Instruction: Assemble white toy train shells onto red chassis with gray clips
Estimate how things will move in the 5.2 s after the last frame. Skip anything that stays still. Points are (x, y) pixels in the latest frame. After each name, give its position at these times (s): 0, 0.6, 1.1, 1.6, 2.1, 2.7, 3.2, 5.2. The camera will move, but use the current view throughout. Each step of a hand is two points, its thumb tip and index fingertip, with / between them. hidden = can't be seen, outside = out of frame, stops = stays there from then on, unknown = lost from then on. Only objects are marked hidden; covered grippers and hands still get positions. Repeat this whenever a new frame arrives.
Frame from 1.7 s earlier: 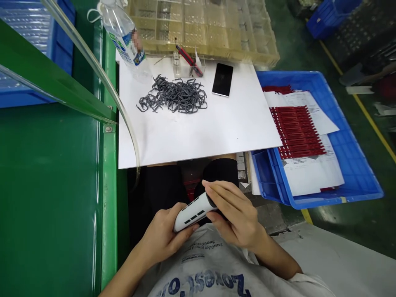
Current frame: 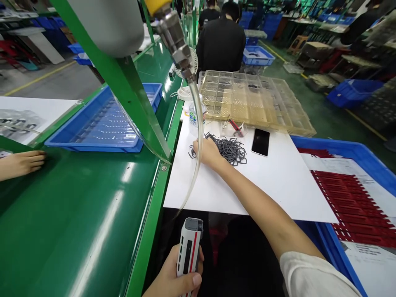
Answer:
white toy train car with red stripe: (189, 256) (191, 265) (199, 277) outside outside outside outside (170, 82)
small gray U-shaped clip: hidden (241, 181) (251, 194) (251, 287) hidden hidden hidden hidden
left hand: (198, 278)/(201, 257) (203, 273)/(201, 262) (216, 281)/(209, 267) outside outside outside outside unknown
right hand: (197, 146)/(196, 149) (248, 180)/(247, 183) (247, 196)/(239, 190) outside/(245, 285) outside outside outside outside

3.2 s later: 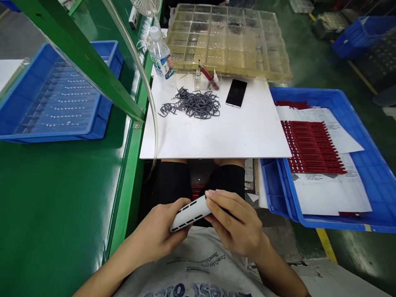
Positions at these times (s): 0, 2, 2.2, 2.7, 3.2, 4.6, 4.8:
white toy train car with red stripe: (190, 214) (133, 24) stops
long red train chassis: hidden (374, 154) (261, 141) (214, 141) (202, 135) (200, 137) (199, 137)
right hand: (209, 215)/(205, 199) (353, 159)/(363, 166) (259, 145)/(257, 150) (221, 144)/(221, 134) (277, 66)/(263, 86) (251, 78)/(251, 97) (248, 80)/(249, 98)

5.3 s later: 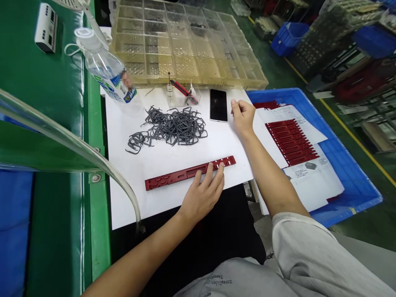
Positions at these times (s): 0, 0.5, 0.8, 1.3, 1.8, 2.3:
long red train chassis: (191, 172) (190, 172) (191, 172) (192, 172) (193, 172) (182, 175)
right hand: (233, 98)/(233, 115) (230, 100)/(232, 116) (227, 101)/(231, 116) (223, 103)/(231, 118) stops

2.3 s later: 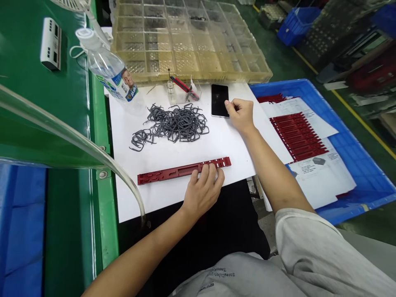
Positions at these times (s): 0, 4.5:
left hand: (216, 180)/(218, 170) outside

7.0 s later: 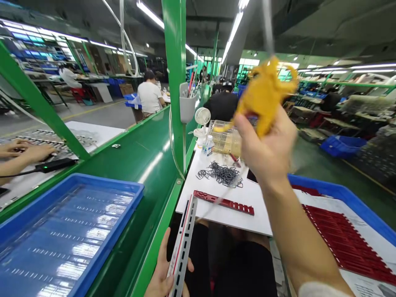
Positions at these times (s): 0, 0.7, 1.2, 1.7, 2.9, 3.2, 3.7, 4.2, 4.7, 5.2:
white toy train shell with red stripe: (183, 246) (188, 295) (282, 281) (276, 243) (247, 208) (247, 207) (248, 253) (227, 266) (217, 266) (189, 260)
yellow air blow gun: (265, 95) (195, 84) hidden hidden hidden hidden hidden hidden hidden hidden
left hand: (170, 274)/(170, 230) outside/(197, 279) (227, 220)/(227, 204) (248, 226)/(249, 206) (223, 201)/(225, 196) (224, 204)/(227, 196) (214, 267)/(222, 244) (193, 271)/(210, 252) (188, 264)/(201, 242) (194, 265)/(189, 224)

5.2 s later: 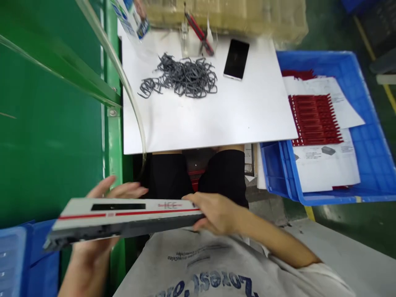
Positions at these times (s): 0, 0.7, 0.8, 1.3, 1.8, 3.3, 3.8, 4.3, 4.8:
white toy train shell with red stripe: (133, 214) (110, 194) (114, 188) (150, 185) (159, 184) (178, 189) (190, 192) (192, 213) (52, 224)
small gray U-shaped clip: hidden hidden hidden (137, 85) (186, 109) hidden hidden (228, 178) hidden
left hand: (128, 231)/(122, 176) (97, 216)/(124, 199) (122, 203)/(134, 193) (160, 205)/(161, 196) (166, 198)/(169, 192) (190, 200)/(193, 198) (199, 200)/(191, 202) (166, 247)/(186, 187) (13, 275)/(72, 215)
right hand: (187, 231)/(178, 200) (153, 224)/(162, 215) (155, 169)/(165, 169) (140, 89)/(141, 93) (185, 102)/(185, 108) (194, 184)/(162, 171) (207, 193)/(194, 169) (222, 197)/(220, 167) (172, 195)/(171, 177)

